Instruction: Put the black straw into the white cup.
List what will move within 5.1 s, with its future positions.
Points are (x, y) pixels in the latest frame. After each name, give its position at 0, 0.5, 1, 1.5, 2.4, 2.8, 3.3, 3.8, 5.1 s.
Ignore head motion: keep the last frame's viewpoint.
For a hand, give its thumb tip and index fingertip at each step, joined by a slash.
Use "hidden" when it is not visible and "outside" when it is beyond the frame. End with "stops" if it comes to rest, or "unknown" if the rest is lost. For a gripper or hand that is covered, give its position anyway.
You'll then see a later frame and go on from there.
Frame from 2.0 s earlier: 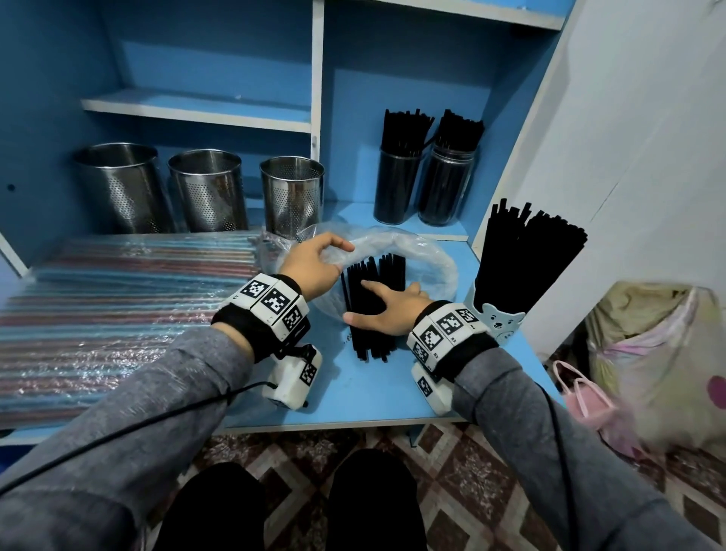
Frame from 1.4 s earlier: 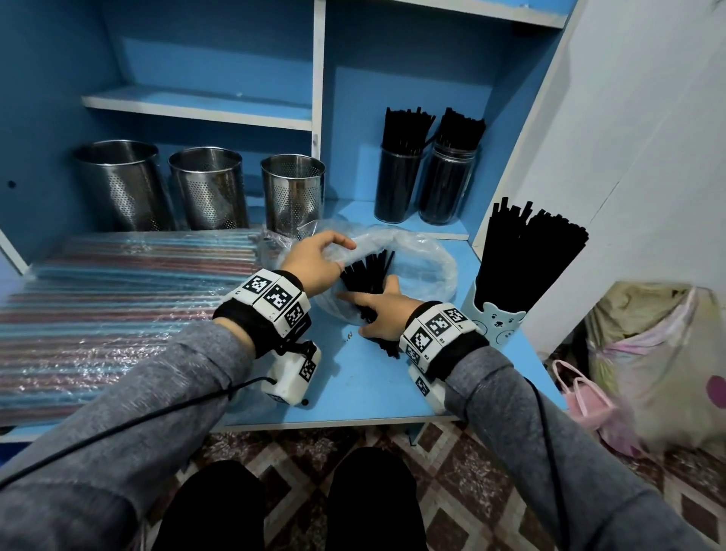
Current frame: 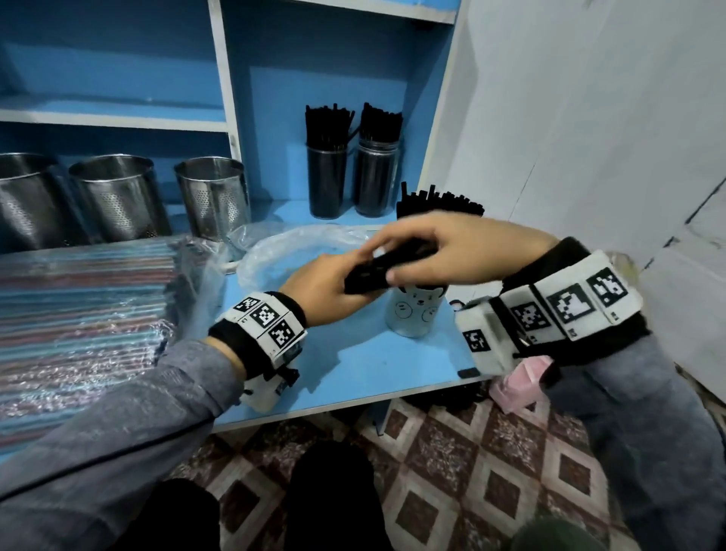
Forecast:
bunch of black straws: (386, 267) (351, 279) (348, 271) (406, 239) (478, 206) (456, 205) (442, 207) (438, 224) (425, 232)
left hand: (383, 289)/(383, 266) (381, 287)/(373, 283) (382, 288)/(366, 297) (415, 284)/(415, 285) (433, 303)/(415, 256) stops
right hand: (390, 278)/(360, 258) (341, 218)/(328, 218) (320, 249)/(331, 203) (352, 269)/(370, 238) (451, 196)/(461, 203) (424, 201)/(433, 193) (425, 186)/(459, 142) (458, 188)/(452, 161) (437, 218)/(432, 200)

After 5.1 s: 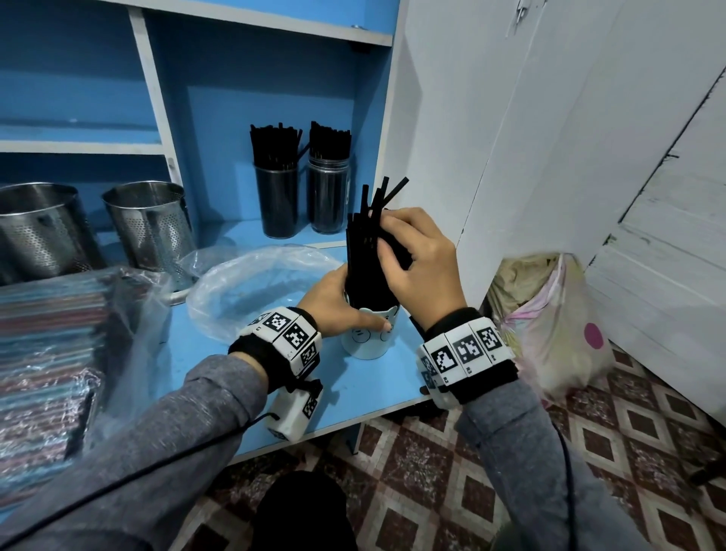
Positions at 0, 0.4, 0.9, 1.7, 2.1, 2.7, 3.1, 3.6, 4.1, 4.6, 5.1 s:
left hand: (389, 324)/(374, 275) (385, 322)/(366, 271) (382, 321)/(359, 273) stops
right hand: (384, 237)/(379, 220) (370, 231)/(381, 228) (375, 254)/(381, 253) (374, 216)/(372, 192) (372, 230)/(369, 234) (385, 217)/(382, 208) (396, 221)/(388, 196) (405, 218)/(396, 222) (386, 198)/(395, 179) (403, 207)/(408, 216) (384, 242)/(387, 248)

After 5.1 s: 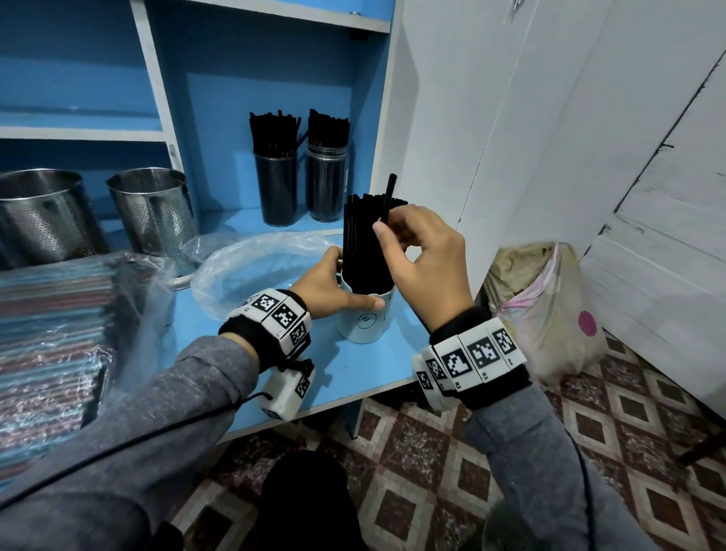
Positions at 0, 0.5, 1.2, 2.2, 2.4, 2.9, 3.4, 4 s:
white bear cup: (364, 316) (363, 317) (365, 316) (280, 180) (232, 168) (221, 205) stops
left hand: (381, 302)/(356, 259) (372, 307)/(353, 261) (373, 307)/(352, 264) (180, 175)/(111, 146) (183, 202)/(123, 183) (179, 209)/(123, 189) (179, 205)/(118, 187) (223, 289)/(216, 270)
right hand: (382, 224)/(386, 229) (377, 234)/(380, 236) (377, 248)/(401, 252) (276, 152)/(299, 127) (218, 142)/(252, 122) (202, 181)/(241, 172) (224, 135)/(228, 140) (338, 265)/(344, 250)

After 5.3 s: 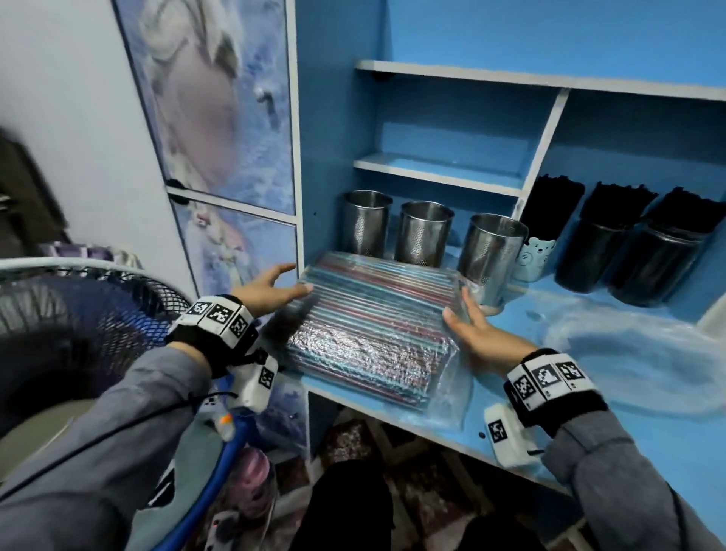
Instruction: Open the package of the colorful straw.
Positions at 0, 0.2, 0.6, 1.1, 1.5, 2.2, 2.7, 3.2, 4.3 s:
package of colorful straws: (374, 327) (375, 328) (375, 330) (480, 279) (683, 295) (639, 352) (626, 355) (635, 362) (667, 354)
left hand: (313, 285)/(297, 264) (324, 294)/(310, 271) (322, 289)/(321, 264) (424, 226)/(419, 205) (603, 272)/(561, 235) (579, 318)/(588, 309) (563, 322)/(566, 311) (603, 387)/(575, 319) (695, 361)/(697, 366)
right hand: (439, 309)/(459, 286) (429, 326)/(453, 287) (434, 337)/(454, 279) (591, 275)/(612, 234) outside (656, 343)/(681, 353) outside outside outside

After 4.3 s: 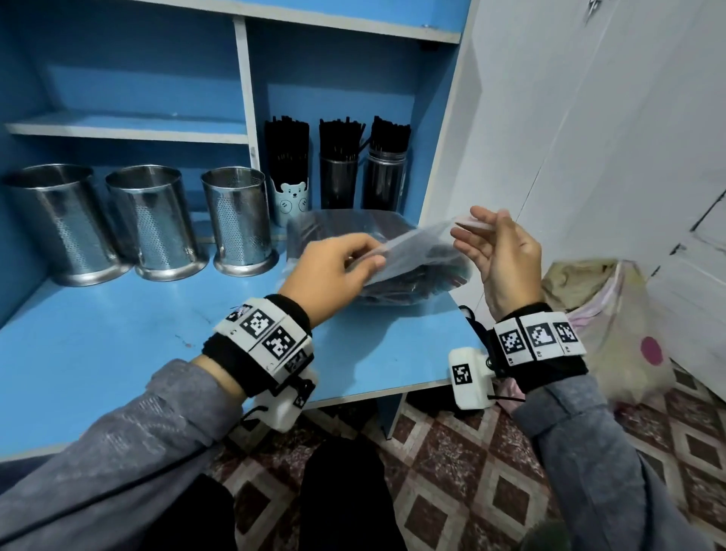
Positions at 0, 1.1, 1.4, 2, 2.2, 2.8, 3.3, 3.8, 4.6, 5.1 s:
package of colorful straws: (380, 257) (383, 260) (379, 258) (377, 258) (376, 260) (368, 260) (365, 265) (370, 275) (368, 259) (371, 258)
left hand: (380, 257)/(384, 260) (386, 242)/(372, 247) (367, 246)/(363, 252) (339, 229)/(356, 236) (353, 236)/(364, 220) (349, 282)/(333, 217) (314, 272)/(310, 224) (289, 265)/(310, 237) (325, 265)/(322, 249) (314, 217)/(328, 211)
right hand: (503, 211)/(474, 214) (381, 241)/(378, 254) (376, 248)/(375, 261) (387, 267)/(400, 271) (394, 270)/(370, 225) (425, 277)/(409, 231) (456, 276)/(434, 245) (448, 302)/(434, 241) (446, 261)/(442, 257) (442, 257)/(432, 255)

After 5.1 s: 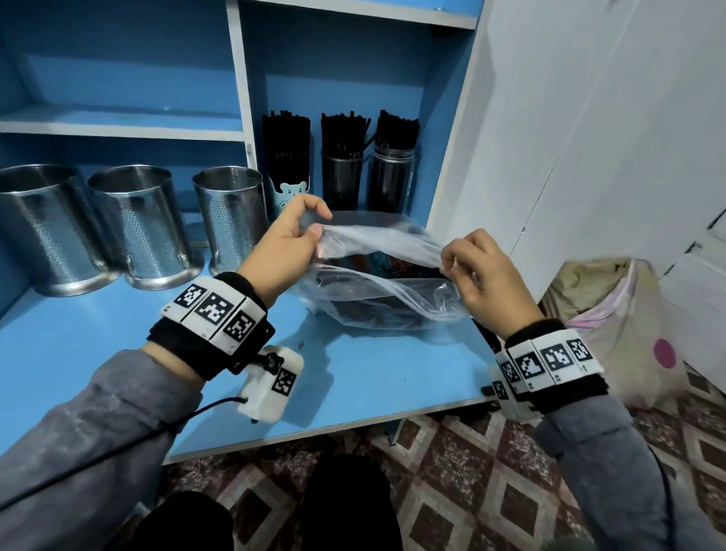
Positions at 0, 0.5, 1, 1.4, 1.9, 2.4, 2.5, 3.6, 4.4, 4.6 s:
package of colorful straws: (378, 270) (371, 270) (382, 270) (382, 263) (369, 229) (359, 226) (361, 229) (348, 197) (342, 184) (340, 183)
left hand: (315, 225)/(331, 219) (310, 232)/(316, 221) (336, 255)/(338, 245) (315, 269)/(339, 239) (304, 222)/(313, 209) (304, 225)/(315, 203) (302, 238)/(298, 213) (321, 240)/(297, 198) (336, 225)/(317, 223) (341, 235)/(306, 223)
right hand: (456, 269)/(446, 267) (447, 279)/(432, 284) (459, 297)/(433, 238) (467, 267)/(429, 230) (434, 210)/(432, 186) (413, 198)/(415, 199) (402, 216)/(411, 199) (398, 238)/(408, 174) (356, 223)/(412, 164) (353, 236)/(413, 161)

